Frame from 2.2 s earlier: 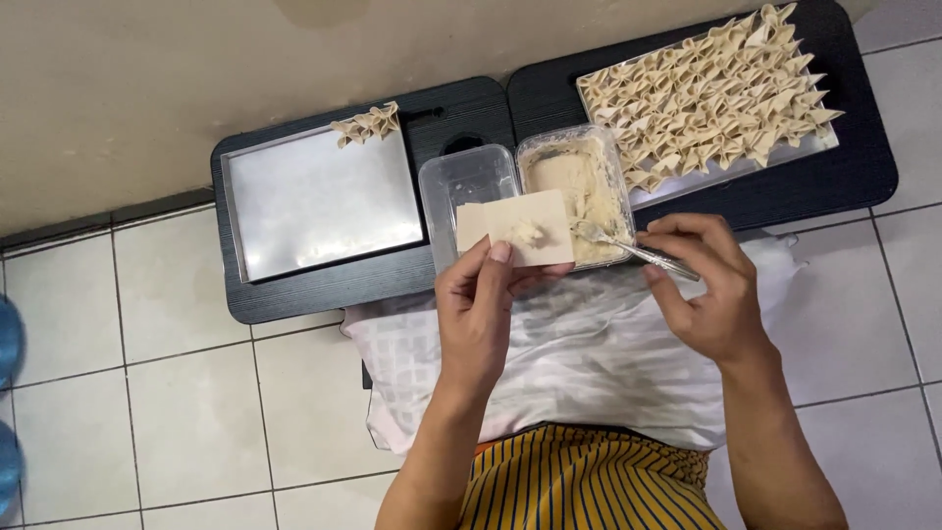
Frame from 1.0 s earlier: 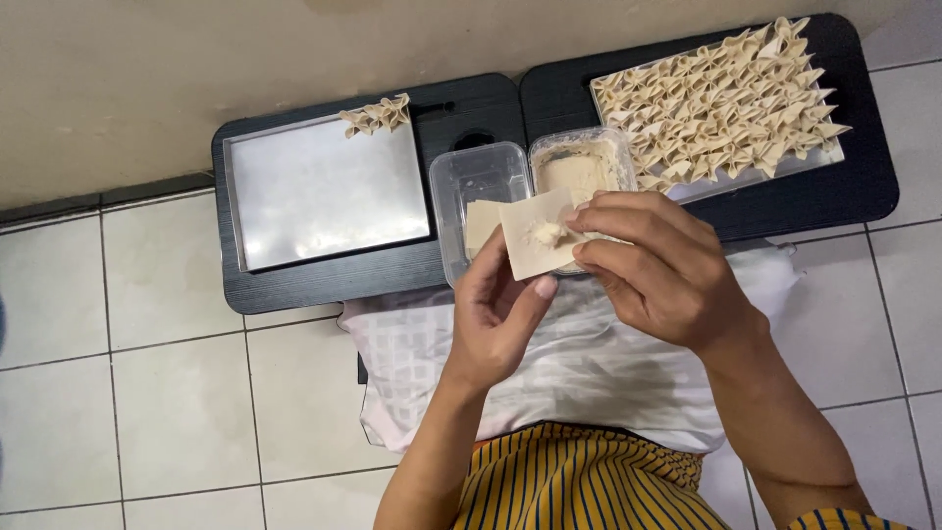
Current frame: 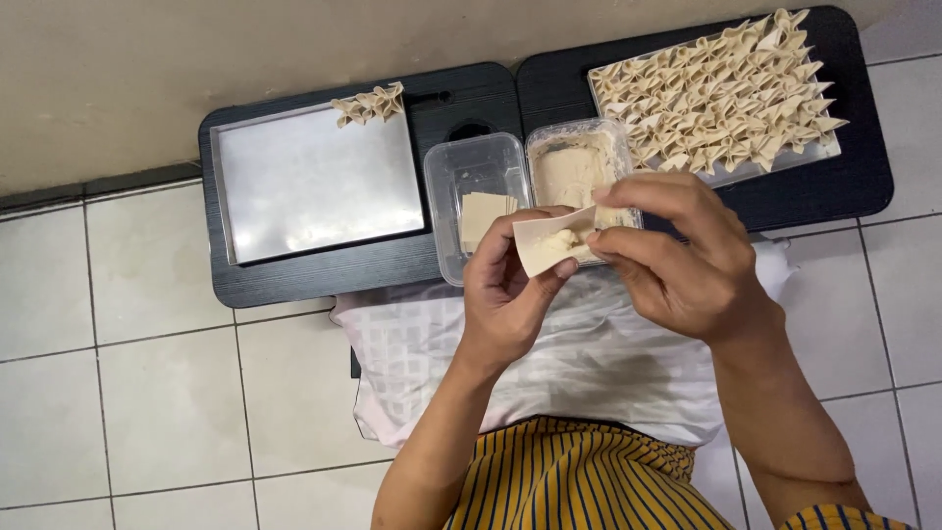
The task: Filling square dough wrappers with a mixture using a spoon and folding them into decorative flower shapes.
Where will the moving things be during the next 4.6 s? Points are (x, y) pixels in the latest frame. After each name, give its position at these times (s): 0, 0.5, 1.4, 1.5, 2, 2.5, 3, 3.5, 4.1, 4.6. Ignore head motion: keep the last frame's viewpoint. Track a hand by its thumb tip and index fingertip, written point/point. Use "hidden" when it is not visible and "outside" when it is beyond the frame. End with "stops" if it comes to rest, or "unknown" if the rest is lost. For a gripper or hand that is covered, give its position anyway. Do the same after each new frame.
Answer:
square dough wrapper with filling, flower-folded: (555, 241) (558, 243) (575, 234) (578, 236) (588, 239) (580, 253) (586, 266) (590, 250) (590, 252) (571, 235)
left hand: (580, 266)/(560, 222) (582, 263)/(568, 239) (579, 249)/(579, 236) (585, 251)/(585, 238) (572, 259)/(585, 231) (568, 264)/(574, 256) (582, 269)/(577, 264) (581, 266)/(571, 249) (597, 272)/(590, 253) (562, 253)/(556, 244)
right hand: (590, 239)/(591, 240) (594, 227)/(597, 235) (597, 223)/(599, 215) (598, 226)/(597, 215) (608, 220)/(613, 205) (604, 239)/(609, 205) (605, 253)/(606, 231) (614, 241)/(628, 224) (609, 239)/(623, 224) (601, 250)/(625, 201)

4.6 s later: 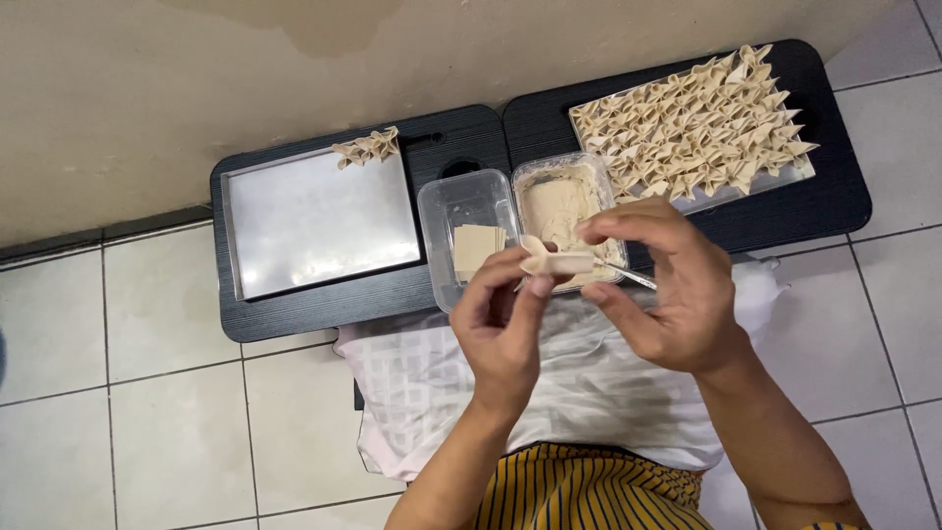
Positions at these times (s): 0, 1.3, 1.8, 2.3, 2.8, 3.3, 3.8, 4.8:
square dough wrapper with filling, flower-folded: (553, 261) (534, 245) (534, 248) (540, 256) (542, 262) (537, 273) (540, 285) (535, 294)
left hand: (546, 278)/(540, 269) (535, 261)/(529, 248) (531, 264)/(525, 251) (537, 271)/(531, 259) (540, 278)/(534, 263) (535, 282)/(532, 271) (540, 296)/(534, 282) (535, 304)/(527, 286)
right hand: (580, 274)/(598, 228) (564, 255)/(556, 252) (565, 254)/(553, 261) (559, 256)/(565, 255) (551, 262)/(565, 247) (544, 275)/(557, 267) (549, 290)/(567, 277) (541, 299)/(554, 272)

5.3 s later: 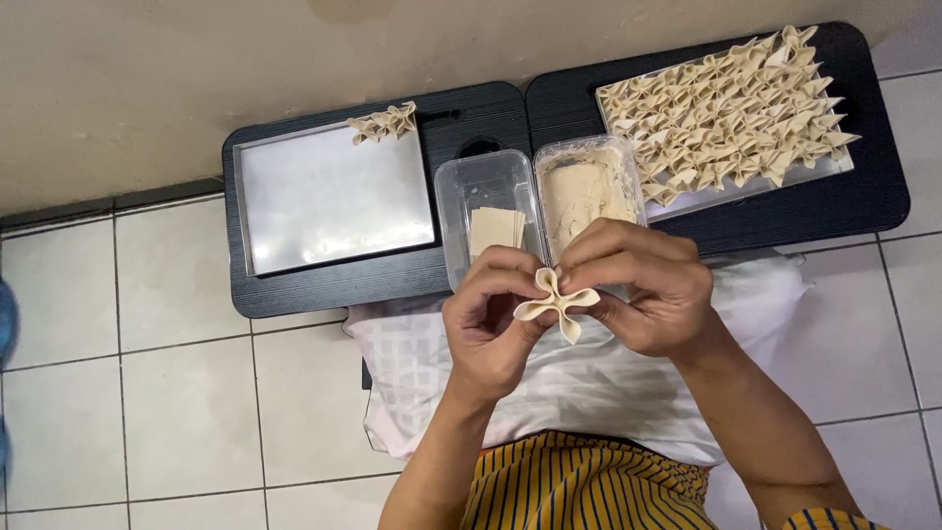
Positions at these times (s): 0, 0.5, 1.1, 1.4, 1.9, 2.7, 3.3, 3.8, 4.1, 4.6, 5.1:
square dough wrapper with filling, flower-folded: (558, 303) (557, 305) (554, 306) (549, 303) (547, 301) (554, 293) (559, 282) (547, 284) (539, 284) (500, 288) (414, 223)
left hand: (562, 313)/(549, 297) (564, 315)/(547, 304) (553, 311)/(545, 303) (549, 308)/(539, 300) (545, 306)/(538, 298) (535, 297)/(528, 279) (562, 294)/(553, 289) (545, 294)/(542, 288) (532, 294)/(529, 288) (491, 292)/(483, 293) (390, 275)/(375, 256)
right hand: (560, 303)/(561, 294) (562, 303)/(560, 297) (555, 299)/(560, 295) (557, 296)/(557, 296) (551, 295)/(554, 292) (558, 287)/(561, 285) (565, 281)/(574, 277) (550, 282)/(559, 281) (538, 282)/(545, 284) (521, 273)/(512, 242) (414, 214)/(410, 208)

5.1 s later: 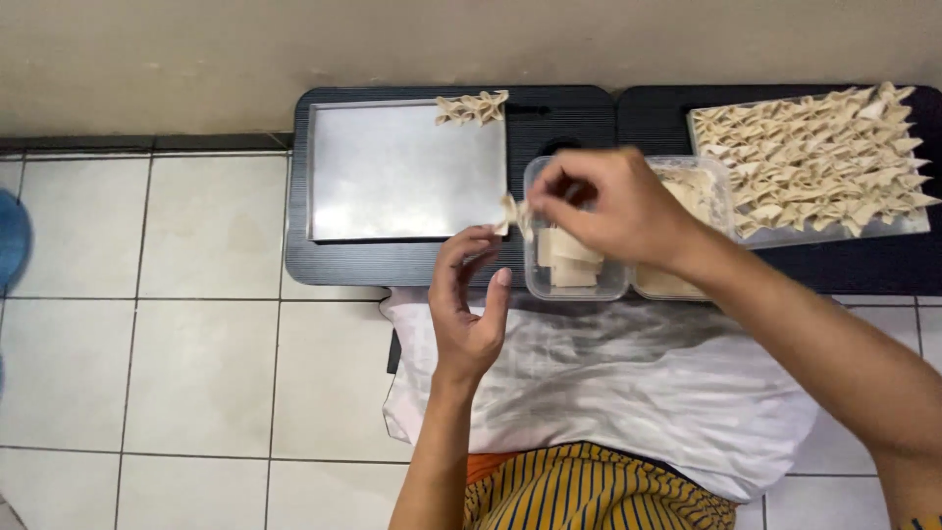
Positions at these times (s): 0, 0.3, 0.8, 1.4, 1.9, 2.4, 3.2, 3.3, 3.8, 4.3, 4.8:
square dough wrapper with filling, flower-folded: (514, 216) (430, 132) (420, 123) (425, 121) stops
square dough wrapper: (577, 244) (577, 244) (577, 244) (577, 244) (577, 244) (577, 244) (598, 258) (599, 260) (599, 248) (606, 258) (627, 259)
left hand: (507, 266)/(492, 244) (489, 286)/(490, 275) (466, 286)/(469, 280) (461, 285)/(465, 279) (461, 284)/(463, 280) (471, 287)/(473, 289) (607, 292)/(599, 247) (606, 290)/(602, 248) (603, 272)/(606, 264) (595, 244)/(607, 245) (602, 248)/(611, 246)
right hand: (540, 209)/(536, 202) (437, 121)/(437, 118) (415, 104)/(422, 107) (422, 119)/(424, 105) (428, 119)/(429, 97) (477, 114)/(473, 83) (636, 312)/(632, 280) (629, 308)/(625, 276) (621, 305)/(617, 270) (622, 292)/(618, 259) (657, 265)/(658, 258)

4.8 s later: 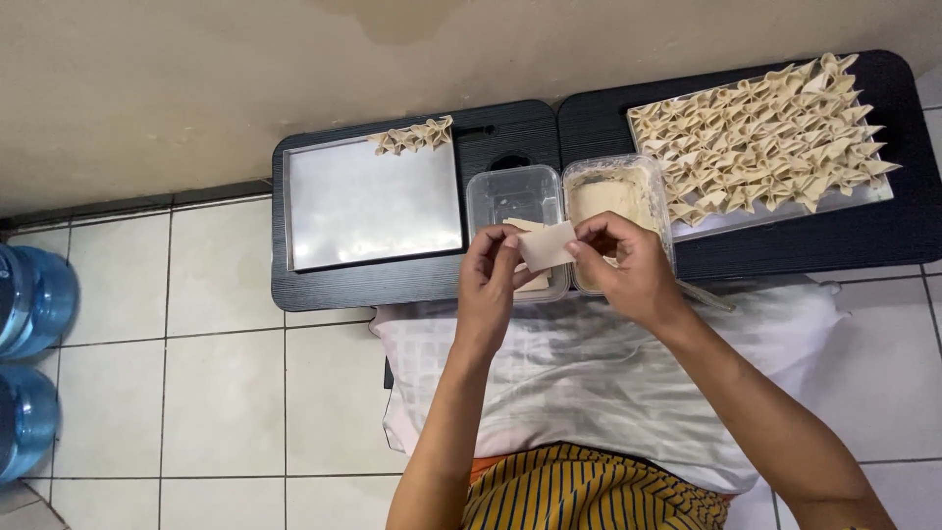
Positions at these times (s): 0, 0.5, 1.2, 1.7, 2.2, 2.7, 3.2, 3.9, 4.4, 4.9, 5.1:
square dough wrapper: (548, 246) (596, 228) (552, 239) (555, 238) (556, 244) (555, 244) (555, 243) (556, 243) (561, 242) (560, 240) (570, 245)
metal spoon: (701, 293) (681, 286) (655, 276) (647, 274) (650, 257) (654, 252) (662, 247) (684, 238) (705, 232) (718, 227) (695, 245)
left hand: (511, 237)/(524, 235) (543, 249)/(550, 240) (556, 237)/(573, 225) (560, 241)/(571, 231) (564, 250)/(573, 235) (565, 248)/(572, 234) (566, 249)/(573, 237) (562, 245)/(571, 234) (557, 233)/(578, 227) (554, 233)/(576, 223) (557, 238)/(586, 232)
right hand: (571, 247)/(572, 241) (620, 236)/(627, 233) (681, 290)/(684, 244) (715, 285)/(703, 278) (696, 251)/(680, 239) (679, 238)/(700, 238) (685, 242)/(719, 236) (718, 228)/(760, 233) (741, 220)/(793, 230) (758, 222)/(809, 228) (735, 243)/(769, 249)

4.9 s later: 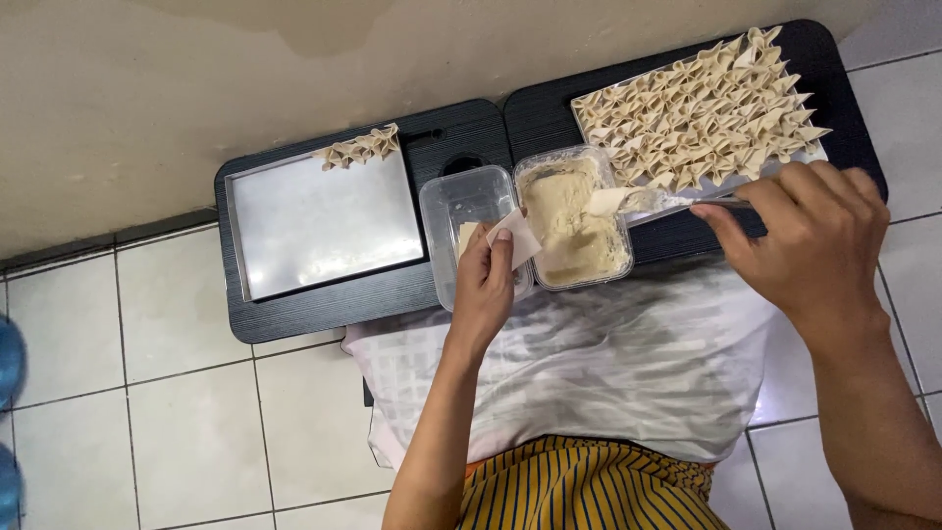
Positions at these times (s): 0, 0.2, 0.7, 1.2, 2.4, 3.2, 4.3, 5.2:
square dough wrapper: (515, 238) (524, 243) (533, 252) (541, 239) (535, 230) (537, 243) (544, 244) (548, 243)
metal spoon: (674, 202) (655, 223) (624, 237) (630, 227) (627, 237) (632, 230) (642, 237) (633, 253)
left hand: (506, 234)/(528, 220) (508, 239)/(539, 228) (516, 250)/(545, 232) (528, 254)/(548, 244) (518, 248)/(547, 250) (528, 253)/(555, 271) (528, 257)/(547, 287) (521, 258)/(554, 277)
right hand: (704, 197)/(752, 198) (684, 221)/(717, 223) (654, 236)/(684, 233) (691, 228)/(688, 225) (678, 238)/(673, 223) (705, 232)/(699, 239) (694, 240)/(687, 217) (706, 255)/(678, 241)

